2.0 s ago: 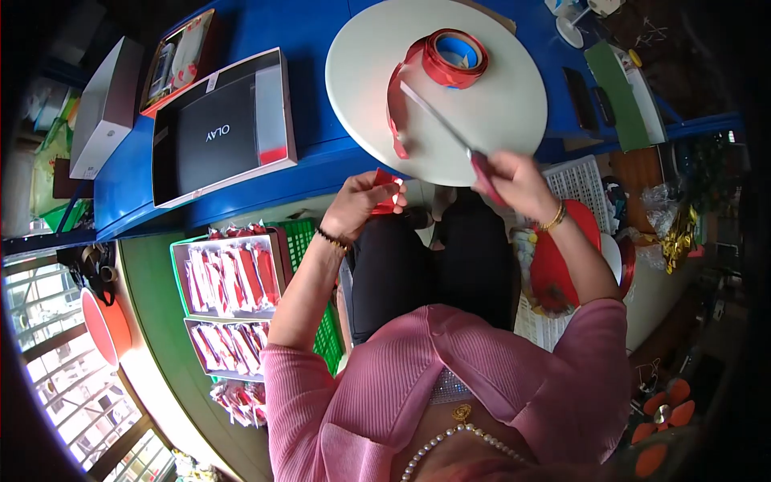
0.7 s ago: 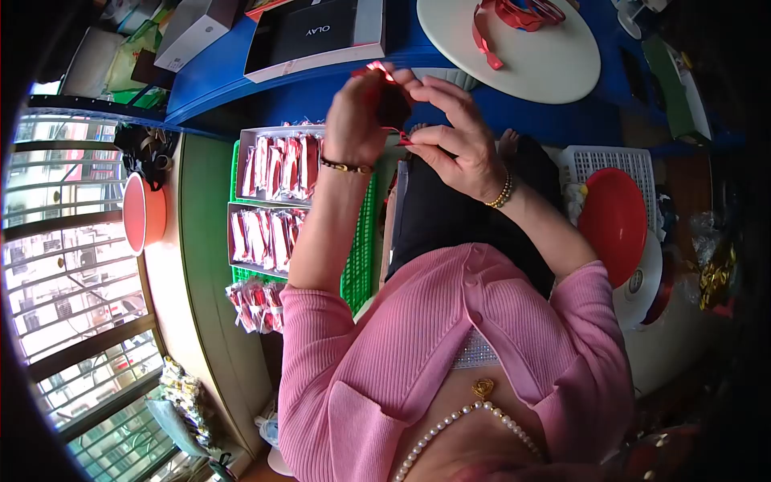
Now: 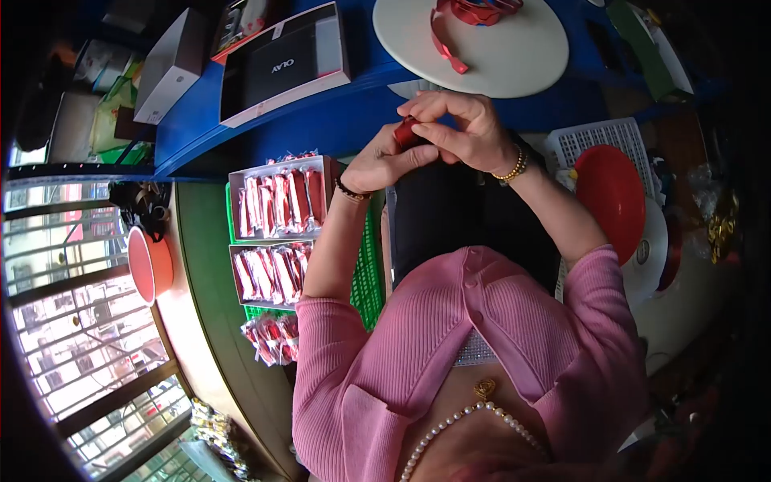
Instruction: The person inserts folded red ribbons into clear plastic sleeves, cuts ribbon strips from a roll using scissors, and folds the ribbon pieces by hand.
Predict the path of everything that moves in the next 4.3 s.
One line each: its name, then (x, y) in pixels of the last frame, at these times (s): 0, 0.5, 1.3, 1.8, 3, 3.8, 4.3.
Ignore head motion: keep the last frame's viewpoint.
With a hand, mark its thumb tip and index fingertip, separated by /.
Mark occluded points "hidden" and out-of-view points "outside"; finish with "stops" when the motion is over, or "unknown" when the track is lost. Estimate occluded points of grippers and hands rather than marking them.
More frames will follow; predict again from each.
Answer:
folded red ribbon strip: (408, 133) (317, 106) (237, 150) (275, 154) (364, 154) (358, 158) (245, 134)
left hand: (440, 155)/(441, 150) (296, 76)/(331, 83) (156, 110)/(163, 110) (224, 111)/(239, 119) (388, 162)/(397, 169) (372, 149)/(385, 159) (178, 93)/(193, 98)
right hand: (424, 127)/(424, 127) (364, 183)/(366, 126) (346, 201)/(347, 199) (345, 196)/(347, 184) (360, 147)/(364, 139) (361, 160)/(355, 114) (343, 205)/(335, 174)

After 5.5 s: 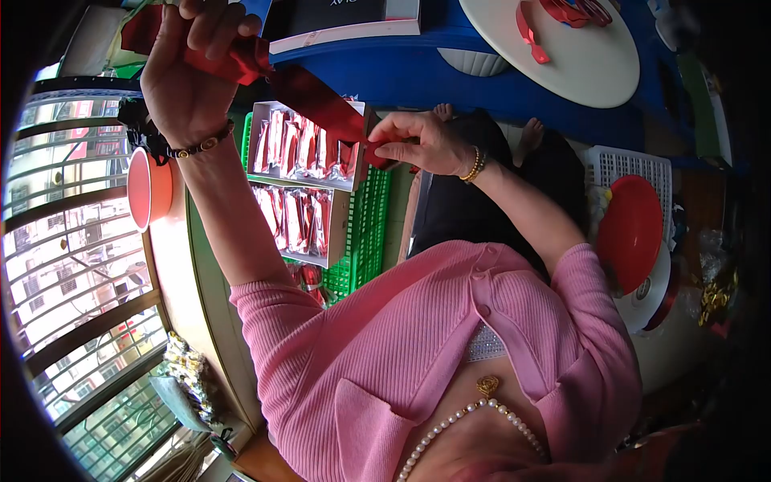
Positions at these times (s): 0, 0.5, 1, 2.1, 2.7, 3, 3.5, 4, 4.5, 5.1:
folded red ribbon strip: (271, 75) (352, 94) (418, 104) (323, 98) (328, 98) (366, 101) (408, 100) (422, 113) (348, 99) (340, 107)
left hand: (180, 2)/(182, 15) (316, 33)/(351, 53) (446, 115)/(446, 102) (248, 40)/(267, 42) (259, 43)/(279, 44) (340, 41)/(354, 54) (368, 76)/(423, 70) (444, 115)/(448, 125) (304, 42)/(349, 60) (275, 54)/(302, 64)
right hand: (380, 154)/(376, 141) (409, 148)/(412, 137) (423, 92)/(422, 84) (421, 166)/(418, 162) (420, 169)/(423, 164) (413, 162)/(419, 148) (412, 88)/(412, 78) (418, 100)/(419, 83) (408, 183)/(402, 144) (420, 175)/(417, 165)

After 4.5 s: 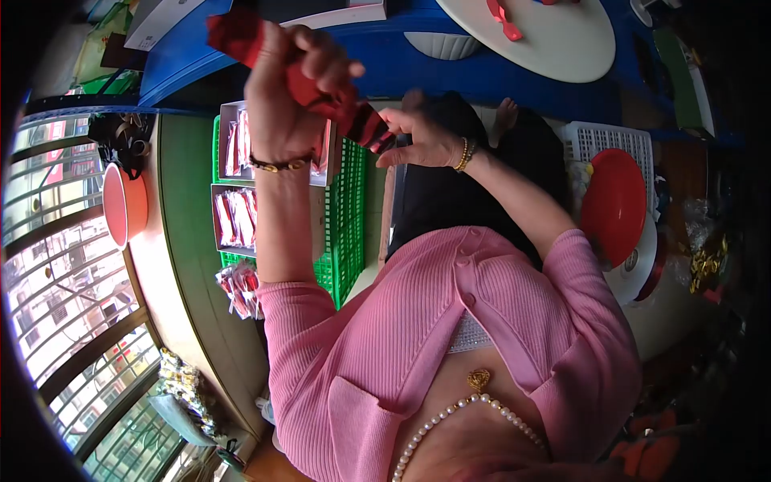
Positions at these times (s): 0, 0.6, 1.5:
folded red ribbon strip: (311, 87) (304, 97) (384, 97)
left hand: (260, 29)/(308, 43) (235, 50)/(263, 57) (347, 75)/(410, 82)
right hand: (382, 171)/(372, 131) (394, 161)/(390, 151) (381, 68)/(378, 58)

